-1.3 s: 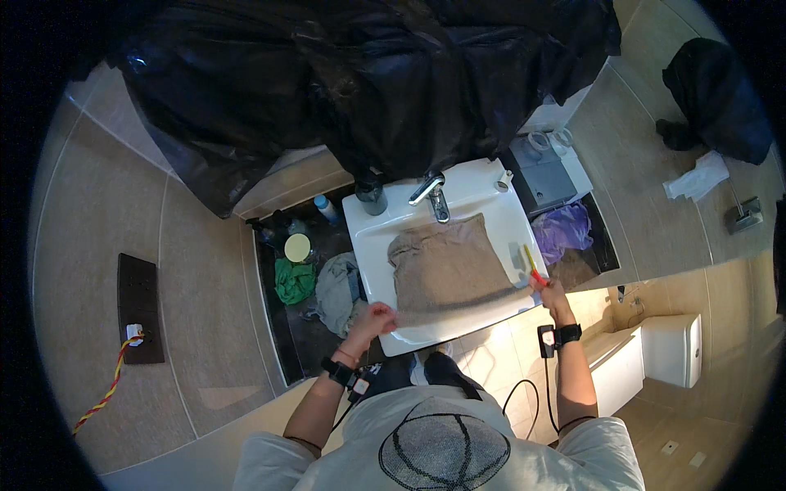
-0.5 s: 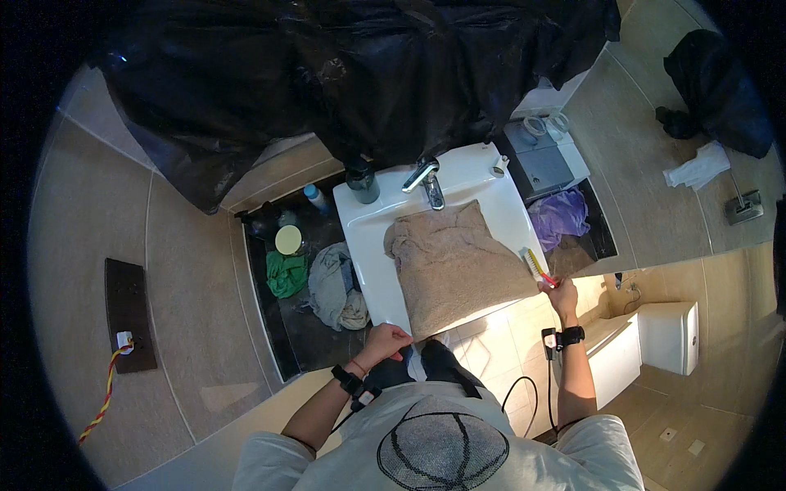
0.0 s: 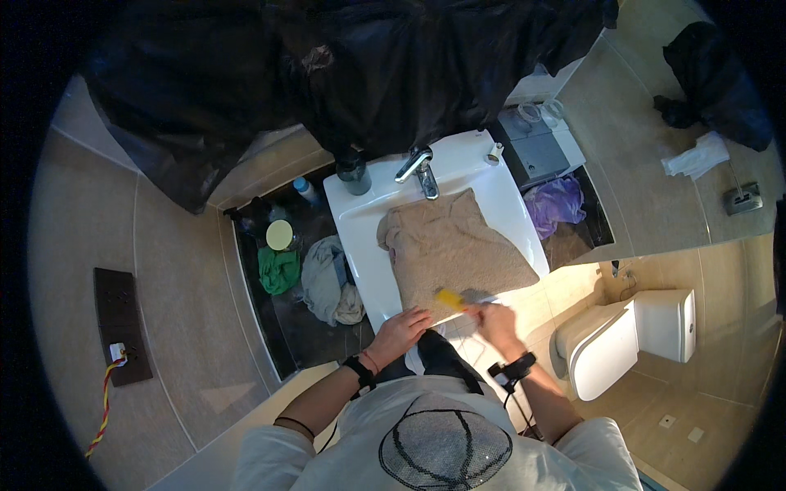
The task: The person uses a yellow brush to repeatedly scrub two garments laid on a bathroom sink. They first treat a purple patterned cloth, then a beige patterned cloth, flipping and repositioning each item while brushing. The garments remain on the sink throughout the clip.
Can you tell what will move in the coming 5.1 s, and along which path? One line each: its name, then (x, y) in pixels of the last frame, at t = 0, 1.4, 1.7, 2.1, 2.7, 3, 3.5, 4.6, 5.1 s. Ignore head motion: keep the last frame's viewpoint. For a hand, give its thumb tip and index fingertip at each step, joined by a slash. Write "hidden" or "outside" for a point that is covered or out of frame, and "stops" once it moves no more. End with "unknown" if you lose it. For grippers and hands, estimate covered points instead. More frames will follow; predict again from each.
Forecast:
yellow scrub brush with red handle: (456, 302) (505, 260) (510, 263) (454, 293) (460, 286) (429, 299) (452, 272) (500, 279) (475, 278)
left hand: (425, 333)/(431, 322) (428, 331)/(431, 319) (435, 313)/(428, 288) (428, 328)/(418, 298) (425, 325)/(413, 296) (426, 325)/(413, 294) (427, 326)/(414, 297) (434, 330)/(447, 308) (429, 329)/(445, 309)
right hand: (483, 310)/(476, 304) (508, 269)/(512, 268) (520, 273)/(520, 269) (472, 307)/(468, 303) (476, 295)/(477, 292) (452, 299)/(452, 297) (463, 281)/(462, 280) (507, 296)/(502, 290) (488, 292)/(489, 293)

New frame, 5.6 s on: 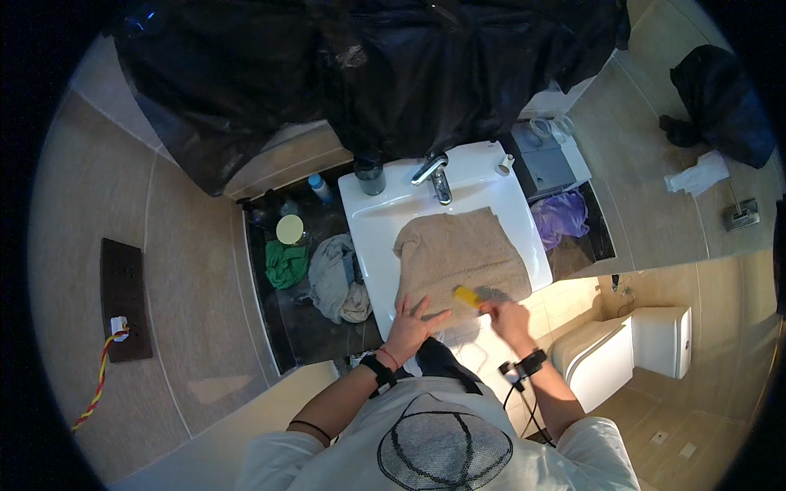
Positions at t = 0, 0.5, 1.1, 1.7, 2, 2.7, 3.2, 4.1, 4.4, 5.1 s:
beige garment: (457, 265) (461, 265) (451, 267) (462, 213) (455, 262) (457, 268) (455, 270) (456, 269) (459, 280) (458, 281)
yellow scrub brush with red handle: (473, 300) (496, 286) (500, 252) (568, 179) (532, 250) (433, 303) (452, 301) (503, 278) (477, 285) (469, 275)
left hand: (431, 331)/(451, 312) (431, 330)/(451, 312) (416, 288)/(407, 287) (382, 226)/(371, 219) (403, 298)/(400, 292) (429, 335)/(434, 308) (428, 333)/(433, 310) (431, 331)/(438, 304) (423, 333)/(427, 314) (415, 328)/(420, 316)
right hand: (497, 304)/(499, 302) (504, 296)/(500, 293) (506, 268)/(516, 266) (555, 202)/(558, 205) (528, 265)/(528, 265) (456, 309)/(452, 303) (481, 308)/(477, 306) (510, 286)/(509, 280) (483, 298)/(482, 293) (472, 287)/(473, 284)

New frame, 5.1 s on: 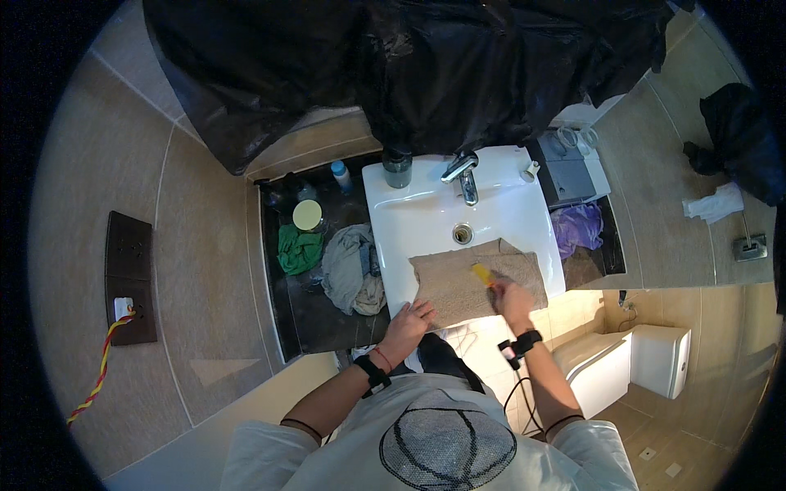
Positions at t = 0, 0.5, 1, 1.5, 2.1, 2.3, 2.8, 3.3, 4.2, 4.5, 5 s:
yellow scrub brush with red handle: (486, 277) (482, 272) (441, 291) (522, 265) (449, 297) (514, 270) (463, 276) (480, 273) (507, 262) (533, 268) (549, 275)
left hand: (428, 326)/(434, 313) (429, 325)/(433, 313) (429, 325)/(433, 313) (448, 310)/(451, 293) (439, 330)/(453, 311) (439, 329)/(453, 311) (439, 329)/(454, 311) (457, 321)/(456, 296) unknown
right hand: (489, 289)/(489, 287) (481, 283)/(480, 279) (460, 295)/(460, 292) (529, 276)/(529, 270) (469, 303)/(469, 299) (508, 280)/(510, 280) (471, 289)/(470, 285) (490, 281)/(489, 279) (511, 276)/(512, 274) (537, 276)/(536, 275) (553, 287)/(553, 284)

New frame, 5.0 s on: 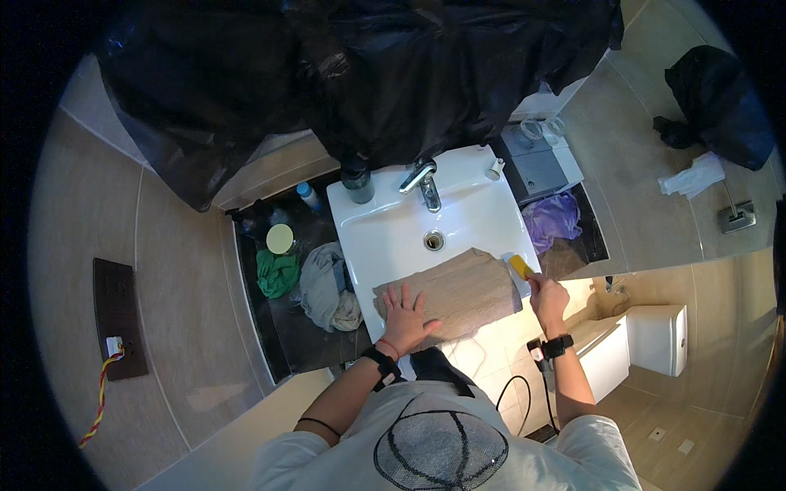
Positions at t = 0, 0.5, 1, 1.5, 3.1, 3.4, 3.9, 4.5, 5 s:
beige garment: (451, 296) (432, 275) (430, 278) (433, 268) (432, 267) (439, 265) (467, 269) (427, 215) (444, 261)
yellow scrub brush with red handle: (524, 271) (465, 255) (451, 306) (434, 311) (477, 278) (451, 267) (567, 211) (591, 159) (511, 283)
left hand: (438, 321)/(422, 294) (425, 316)/(424, 296) (413, 331)/(416, 311) (422, 328)/(423, 314) (424, 311)/(423, 307) (453, 292)/(447, 284) (412, 244)/(413, 240) (361, 191)/(365, 178) (409, 332)/(410, 325)
right hand: (530, 283)/(530, 279) (470, 265)/(469, 264) (460, 315)/(459, 310) (457, 316)/(453, 311) (483, 295)/(494, 279) (456, 293)/(460, 284) (554, 241)/(556, 238) (567, 192)/(568, 186) (521, 295)/(527, 289)

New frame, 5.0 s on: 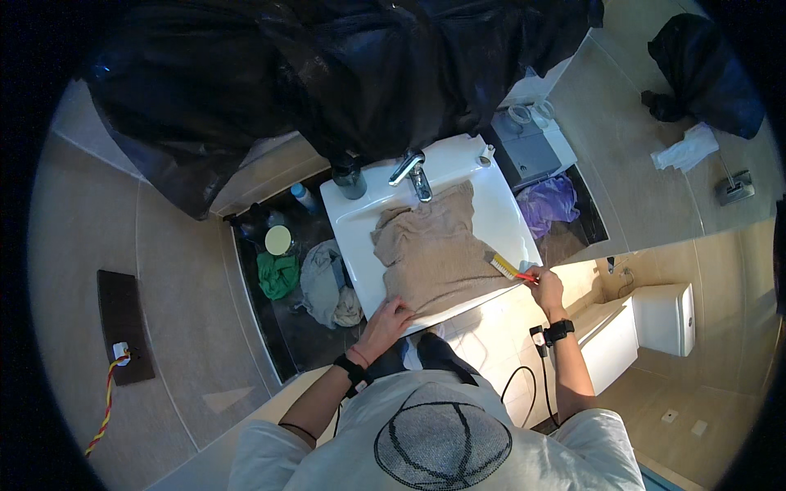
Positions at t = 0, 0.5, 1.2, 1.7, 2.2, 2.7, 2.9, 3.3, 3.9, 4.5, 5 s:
yellow scrub brush with red handle: (508, 269) (512, 265) (463, 289) (427, 316) (457, 290) (481, 269) (499, 260) (507, 281) (440, 310) (441, 293) (429, 307)
left hand: (409, 324)/(410, 317) (408, 338)/(414, 324) (410, 335)/(408, 327) (410, 335)/(410, 329) (410, 335)/(411, 328) (410, 328)/(409, 325) (415, 312)/(414, 305) (412, 335)/(428, 327) (406, 332)/(428, 323) (417, 323)/(405, 295) (416, 330)/(399, 299)
right hand: (519, 280)/(525, 274) (517, 274)/(525, 273) (483, 300)/(483, 297) (455, 315)/(453, 312) (466, 300)/(465, 299) (489, 276)/(492, 274) (507, 267)/(509, 264) (513, 292)/(516, 288) (468, 309)/(465, 307) (451, 302)/(453, 298) (448, 307)/(450, 304)

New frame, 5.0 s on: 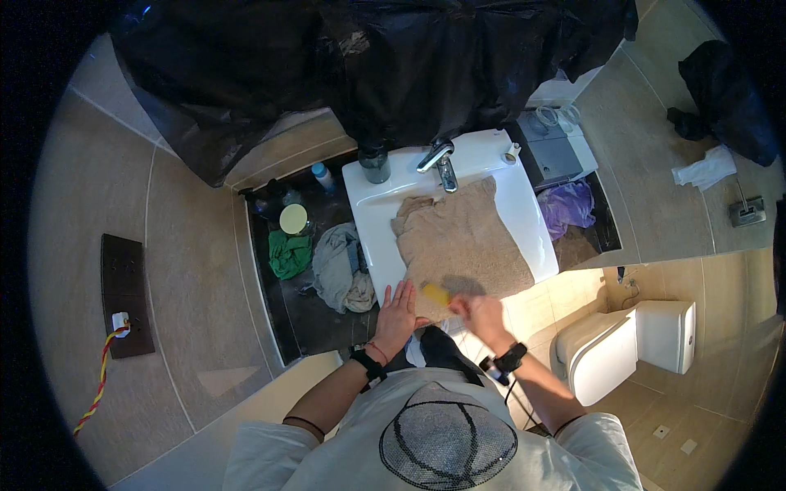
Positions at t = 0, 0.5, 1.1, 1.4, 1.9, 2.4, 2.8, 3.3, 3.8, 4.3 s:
yellow scrub brush with red handle: (443, 298) (438, 294) (517, 263) (504, 274) (491, 275) (484, 267) (489, 264) (506, 252) (516, 279) (485, 273)
left hand: (427, 321)/(413, 288) (423, 322)/(409, 288) (439, 313)/(437, 285) (434, 330)/(433, 299) (427, 327)/(424, 293) (427, 313)/(418, 283) (425, 314)/(414, 283) (425, 314)/(415, 283) (432, 326)/(423, 293) (428, 322)/(416, 288)
right hand: (463, 300)/(464, 297) (459, 298)/(459, 294) (524, 270)/(526, 268) (514, 288)/(514, 285) (498, 288)/(498, 286) (494, 277)/(496, 274) (491, 274)/(492, 272) (513, 259)/(514, 257) (519, 289)/(521, 287) (489, 283)/(491, 281)

